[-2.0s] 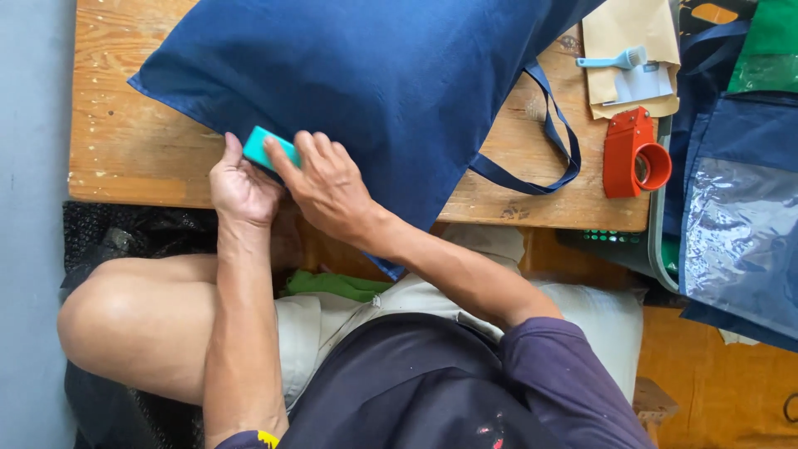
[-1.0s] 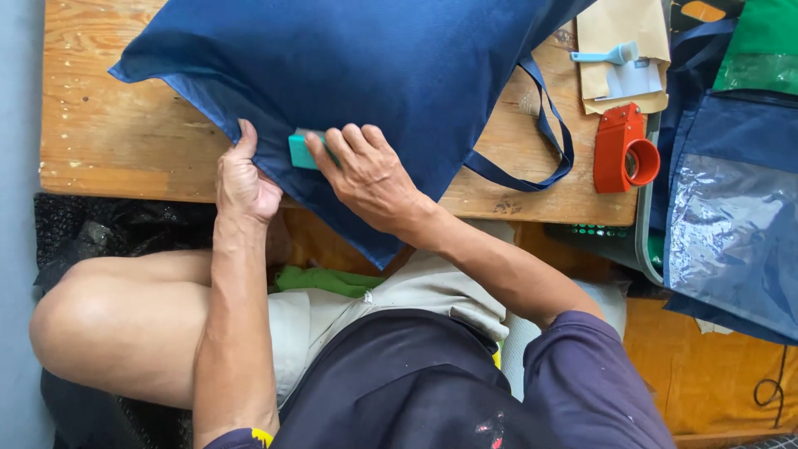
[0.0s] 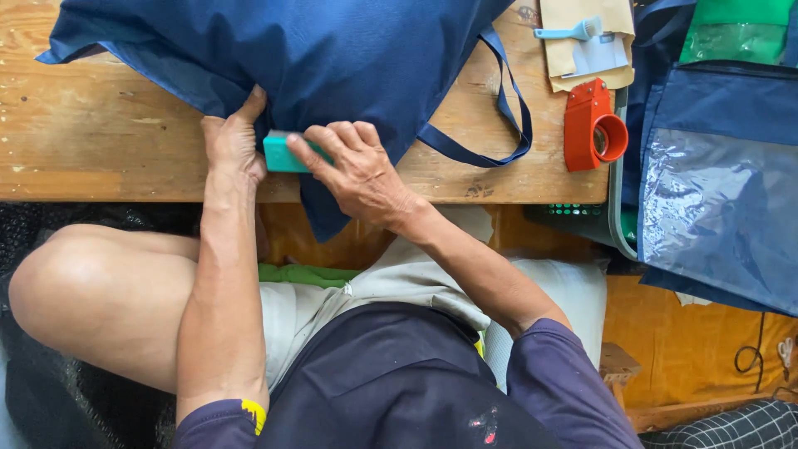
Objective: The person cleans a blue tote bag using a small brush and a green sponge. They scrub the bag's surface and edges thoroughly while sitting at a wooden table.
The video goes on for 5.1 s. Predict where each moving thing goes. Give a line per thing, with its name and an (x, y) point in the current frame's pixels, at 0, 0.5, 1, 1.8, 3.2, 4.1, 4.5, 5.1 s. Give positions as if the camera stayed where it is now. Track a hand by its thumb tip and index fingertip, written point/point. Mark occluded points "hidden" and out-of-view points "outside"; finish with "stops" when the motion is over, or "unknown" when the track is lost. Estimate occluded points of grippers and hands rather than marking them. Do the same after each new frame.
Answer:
stuffed blue tote bag: (293, 44) (296, 40) (316, 21) (308, 15) (330, 23) (346, 21) (336, 23) (336, 27)
teal scrub brush: (297, 153) (366, 250) (253, 115) hidden (41, 39) (104, 54) (78, 7) (158, 32)
left hand: (265, 84)/(252, 74) (238, 82)/(227, 93) (224, 136)/(217, 132) (222, 149)/(229, 162) (153, 111)/(146, 104) (161, 126)/(160, 122) (168, 121)/(160, 111) (135, 111)/(142, 102)
right hand: (319, 156)/(292, 138) (393, 247)/(356, 236) (252, 116)/(233, 113) unknown

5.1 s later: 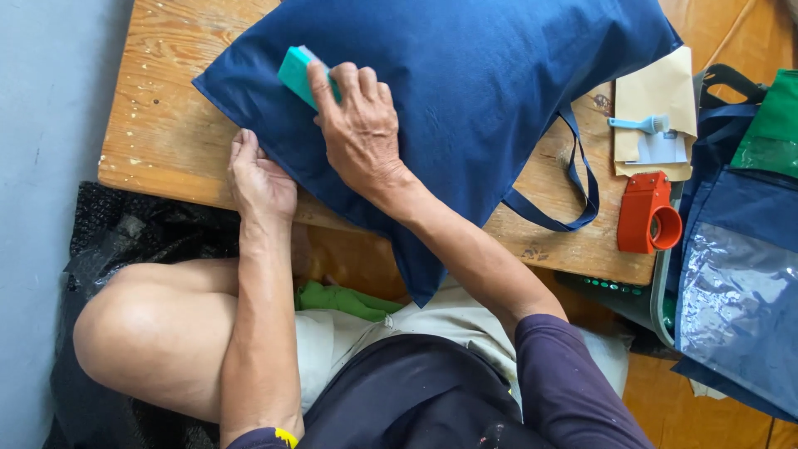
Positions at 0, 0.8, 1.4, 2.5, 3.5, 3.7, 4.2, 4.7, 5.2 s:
stuffed blue tote bag: (436, 87) (426, 93) (411, 102) (397, 97) (423, 85) (430, 80) (461, 61) (464, 58) (472, 54)
teal scrub brush: (309, 79) (352, 145) (422, 214) (435, 309) (414, 201) (425, 238) (526, 111) (518, 143) (603, 108)
left hand: (247, 129)/(253, 122) (310, 136)/(324, 142) (379, 170)/(373, 184) (352, 237)/(362, 260) (450, 102)/(448, 42) (453, 106)/(461, 34) (494, 79)/(510, 23) (501, 92)/(506, 24) (500, 91)/(520, 18)
right hand: (321, 113)/(311, 69) (366, 167)/(355, 127) (428, 245)/(426, 204) (438, 322)/(434, 287) (436, 195)/(418, 187) (453, 239)/(432, 229) (496, 118)/(585, 92) (506, 144)/(549, 122) (592, 98)/(650, 91)

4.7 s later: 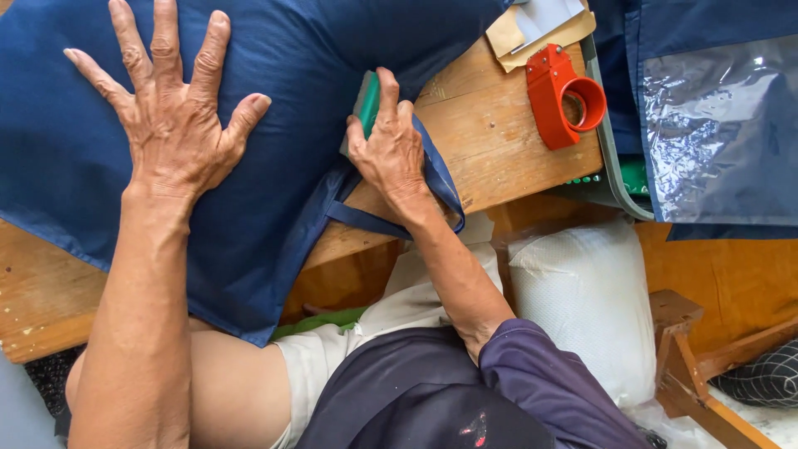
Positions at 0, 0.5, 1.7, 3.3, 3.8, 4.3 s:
stuffed blue tote bag: (199, 81) (206, 70) hidden hidden (202, 118) (215, 114)
teal scrub brush: (364, 110) (385, 44) (298, 148) (398, 223) (344, 103) (421, 113)
left hand: (268, 92)/(225, 11) (269, 89)/outside (216, 51)/(234, 2) unknown
right hand: (352, 118)/(381, 69) (364, 41)/outside (323, 130)/(292, 126) (375, 240)/(395, 201) (325, 108)/(358, 60) (421, 103)/(447, 70)

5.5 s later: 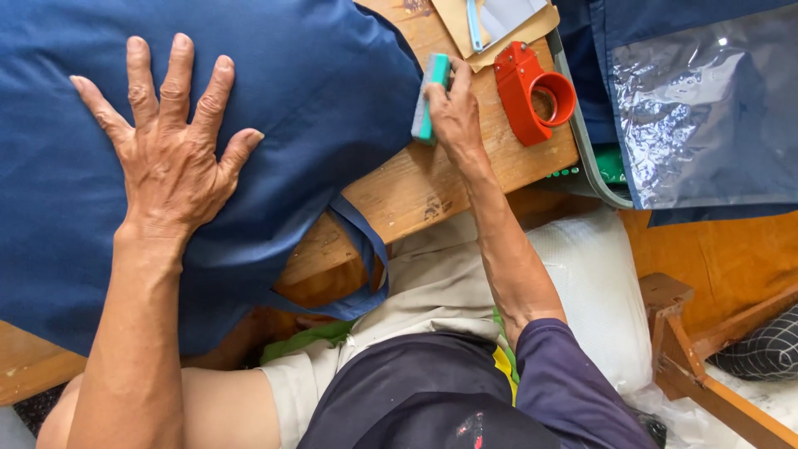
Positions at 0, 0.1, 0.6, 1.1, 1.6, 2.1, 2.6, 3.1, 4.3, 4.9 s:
stuffed blue tote bag: (168, 137) (157, 137) (155, 148) (158, 134) (161, 135) (151, 150) (153, 146) (131, 149) (146, 140) (141, 145)
teal scrub brush: (431, 97) (425, 99) (467, 134) (87, 137) (313, 9) (371, 27) outside outside (103, 202) (375, 35)
left hand: (260, 130)/(231, 62) (256, 137)/(223, 67) (250, 181)/(114, 69) (129, 168)/(5, 109) (229, 203)/(24, 106) (238, 206)/(31, 112) (161, 167)/(16, 154) (232, 197)/(1, 161) outside (119, 168)/outside
right hand: (434, 81)/(443, 56) (425, 83)/(433, 60) (448, 109)/(479, 78) (89, 151)/(35, 122) (298, 38)/outside (368, 28)/(380, 4) outside outside (110, 215)/(54, 202) (371, 35)/outside

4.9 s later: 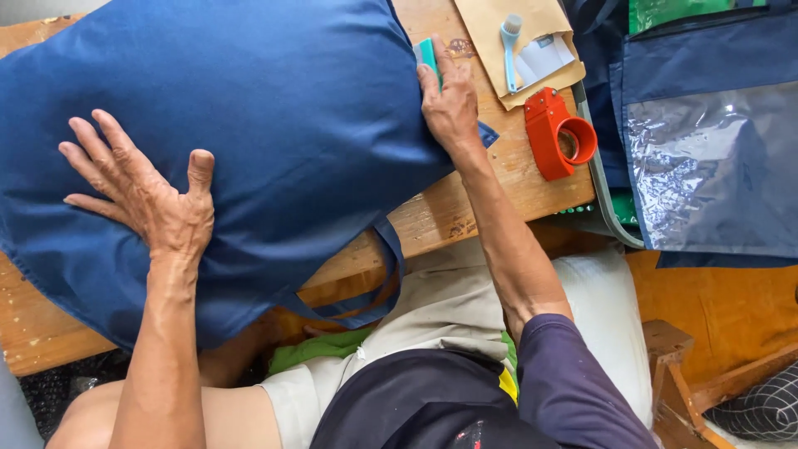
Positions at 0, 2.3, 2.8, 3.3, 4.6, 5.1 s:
stuffed blue tote bag: (218, 131) (207, 125) (203, 140) (198, 137) (185, 155) (200, 138)
teal scrub brush: (428, 65) hidden hidden hidden outside (108, 41)
left hand: (200, 147)/(99, 111) (275, 143)/(152, 90) (273, 139)/(148, 78) (277, 139)/(162, 78) (273, 137)/(160, 73) (269, 140)/(165, 78)
right hand: (426, 64)/(439, 35) (88, 15)/(102, 27) unknown

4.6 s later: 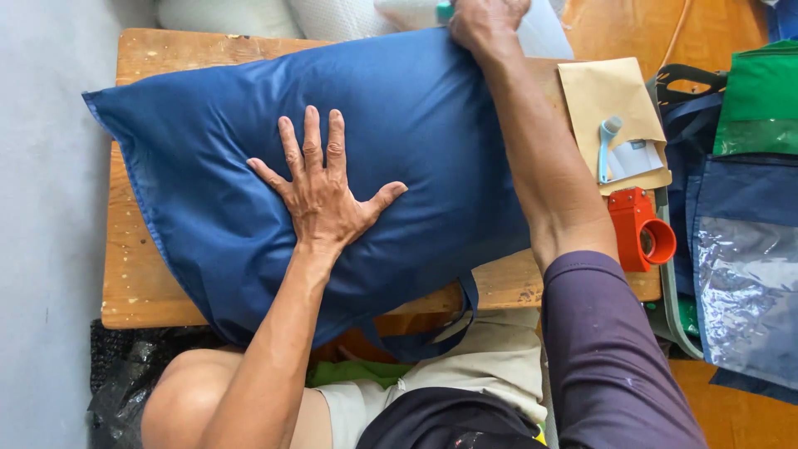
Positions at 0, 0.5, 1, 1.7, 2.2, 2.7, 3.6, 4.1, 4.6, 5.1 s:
stuffed blue tote bag: (330, 181) (344, 169) (336, 170) (338, 149) (377, 156) (379, 157) (396, 156) (403, 156) (403, 156) (409, 158)
teal scrub brush: (446, 11) (302, 80) (410, 108) (528, 139) (525, 157) (491, 209) (510, 205) (504, 180) (517, 275) (496, 222)
left hand: (406, 182)/(334, 112) (395, 182)/(335, 117) (410, 181)/(338, 110) (371, 189)/(317, 112) (470, 175)/(457, 120) (449, 168)/(453, 120) (477, 171)/(480, 127) (477, 171)/(486, 130) (472, 172)/(481, 130) (489, 184)/(484, 130)
right hand: (463, 14)/(462, 7) (314, 107)/(294, 73) (482, 44)/(484, 30) (520, 158)/(541, 140) (518, 179)/(548, 139) (507, 206)/(498, 187) (500, 218)/(512, 199) (505, 197)/(521, 159) (539, 282)/(518, 258) (485, 240)/(507, 221)

